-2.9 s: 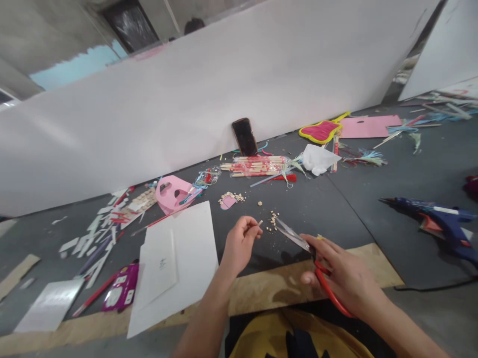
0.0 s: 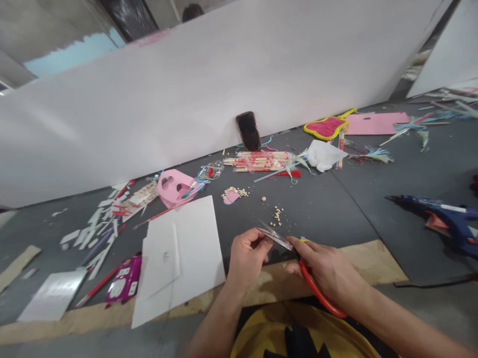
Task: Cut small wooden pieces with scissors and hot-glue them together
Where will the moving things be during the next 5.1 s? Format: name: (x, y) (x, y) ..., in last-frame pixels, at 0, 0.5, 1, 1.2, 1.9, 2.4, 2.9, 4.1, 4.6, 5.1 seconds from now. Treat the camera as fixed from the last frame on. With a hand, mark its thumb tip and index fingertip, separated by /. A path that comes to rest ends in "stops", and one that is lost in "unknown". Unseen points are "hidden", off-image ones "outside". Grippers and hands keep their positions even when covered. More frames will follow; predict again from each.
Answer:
left hand: (274, 236)/(276, 239) (271, 234)/(275, 240) (274, 237)/(277, 244) (275, 235)/(276, 237) (277, 237)/(279, 243) (276, 235)/(278, 241) (279, 238)/(283, 245) stops
right hand: (289, 262)/(286, 240) (288, 261)/(286, 239) (289, 259)/(288, 246) (291, 255)/(289, 244) (289, 261)/(286, 242) (289, 256)/(289, 243) (291, 258)/(288, 244) (291, 256)/(291, 245) (292, 258)/(292, 249) (290, 268)/(289, 242)

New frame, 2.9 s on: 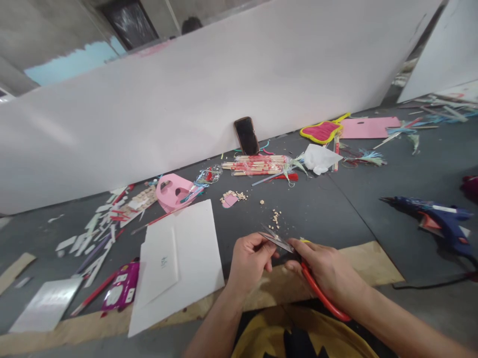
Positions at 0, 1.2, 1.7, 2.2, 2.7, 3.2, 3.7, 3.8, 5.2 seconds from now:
scissors with red and yellow handles: (300, 259) (299, 255) (300, 259) (301, 258) (300, 258) (298, 258) (311, 245) (313, 237) (297, 253)
short thin wooden stick: (267, 241) (267, 238) (266, 242) (266, 245) (268, 242) (270, 238) (263, 231) (263, 232) (264, 237)
left hand: (276, 240)/(280, 247) (273, 238)/(278, 247) (277, 242)/(280, 249) (277, 241)/(280, 248) (276, 241)/(279, 248) (275, 239)/(280, 253) (264, 231)/(266, 231) (265, 232)/(266, 233) (270, 237)/(273, 238)
right hand: (288, 260)/(286, 246) (289, 259)/(289, 247) (289, 260)/(290, 251) (287, 270)/(287, 244) (289, 258)/(289, 254) (289, 259)/(291, 258) (301, 245)/(301, 233) (300, 247)/(302, 230) (287, 271)/(287, 242)

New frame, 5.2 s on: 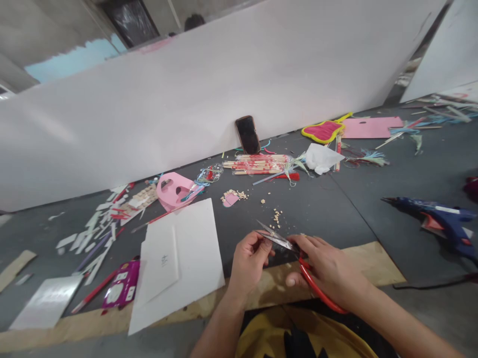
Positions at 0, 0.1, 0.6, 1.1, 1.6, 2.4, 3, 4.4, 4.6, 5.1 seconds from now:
short thin wooden stick: (265, 237) (265, 237) (266, 239) (264, 241) (266, 240) (269, 239) (266, 246) (266, 251) (267, 250) (269, 243)
left hand: (272, 237)/(274, 238) (272, 237)/(274, 240) (271, 238)/(274, 243) (272, 241)/(278, 243) (273, 239)/(278, 243) (274, 239)/(278, 245) (279, 244)/(285, 255) (278, 248)/(286, 256) (280, 247)/(286, 256) (274, 241)/(281, 253)
right hand: (288, 272)/(288, 242) (288, 270)/(288, 243) (287, 257)/(287, 250) (285, 267)/(285, 238) (286, 261)/(286, 241) (287, 257)/(287, 246) (288, 262)/(288, 255) (295, 269)/(286, 242) (289, 267)/(286, 248) (286, 260)/(289, 260)

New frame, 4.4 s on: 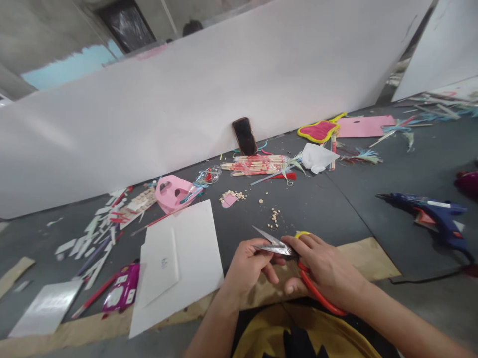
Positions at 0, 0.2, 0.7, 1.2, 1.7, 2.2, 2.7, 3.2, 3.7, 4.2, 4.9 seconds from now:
scissors with red and yellow handles: (299, 257) (299, 259) (296, 258) (295, 251) (299, 260) (295, 253) (296, 259) (294, 256) (321, 226) (325, 234) (321, 236)
short thin wooden stick: (264, 250) (265, 248) (267, 241) (264, 241) (264, 248) (263, 243) (264, 244) (264, 235) (244, 234) stops
left hand: (276, 245)/(283, 254) (277, 245)/(284, 254) (271, 239)/(279, 250) (271, 237)/(277, 242) (278, 246)/(280, 255) (269, 239)/(276, 244) (272, 242)/(276, 251) (271, 234)/(272, 245) (244, 231)/(245, 229) (229, 209)/(230, 212) (239, 207)/(241, 210)
right hand: (293, 266)/(283, 240) (287, 264)/(283, 246) (283, 257)/(287, 258) (284, 266)/(283, 236) (286, 259)/(289, 258) (282, 265)/(283, 241) (285, 257)/(290, 261) (280, 250)/(288, 257) (308, 226)/(309, 214) (318, 235)/(313, 220) (317, 237)/(312, 221)

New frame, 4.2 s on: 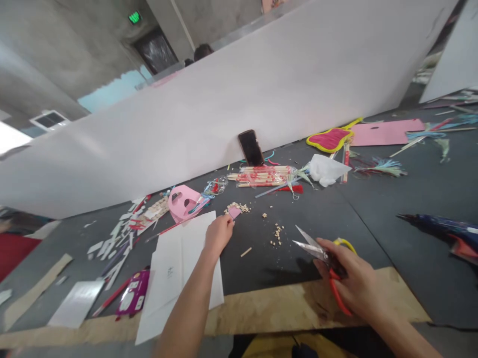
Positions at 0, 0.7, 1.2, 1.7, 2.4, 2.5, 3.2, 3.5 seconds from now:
scissors with red and yellow handles: (331, 261) (327, 262) (337, 258) (335, 256) (328, 263) (310, 270) (288, 281) (308, 251)
short thin wooden stick: (246, 252) (246, 252) (246, 252) (247, 250) (249, 247) (250, 249) (248, 260) (256, 259)
left hand: (233, 222)/(233, 225) (242, 221)/(244, 224) (267, 207)/(272, 207) (275, 219)/(278, 223) (248, 248)/(250, 250) (247, 249)/(252, 246) (254, 260)/(256, 264) (252, 259)/(256, 260)
right hand: (322, 260)/(318, 242) (322, 262)/(316, 244) (325, 256)/(323, 240) (325, 256)/(323, 241) (317, 267)/(315, 246) (301, 276)/(299, 253) (280, 289)/(276, 264) (300, 254)/(304, 238)

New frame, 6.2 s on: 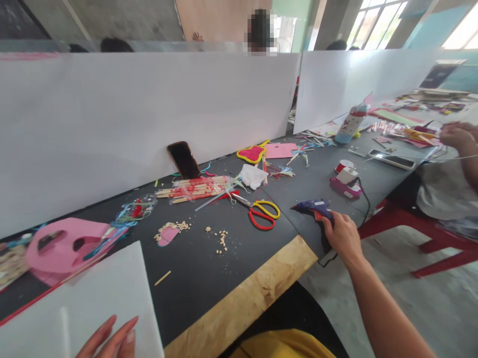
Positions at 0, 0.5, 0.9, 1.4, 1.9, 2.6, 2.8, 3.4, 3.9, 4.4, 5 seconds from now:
blue hot glue gun: (317, 210) (321, 208) (293, 227) (264, 250) (265, 261) (277, 226) (276, 225) (273, 234) (263, 245) (254, 247) (254, 247)
right hand: (325, 217)/(326, 213) (313, 223)/(320, 213) (276, 239)/(279, 242) (266, 258)/(257, 239) (264, 269)/(252, 246) (270, 237)/(266, 239) (272, 233)/(267, 240) (266, 243)/(262, 249) (257, 252)/(253, 258) (251, 251)/(245, 262) (249, 252)/(245, 265)

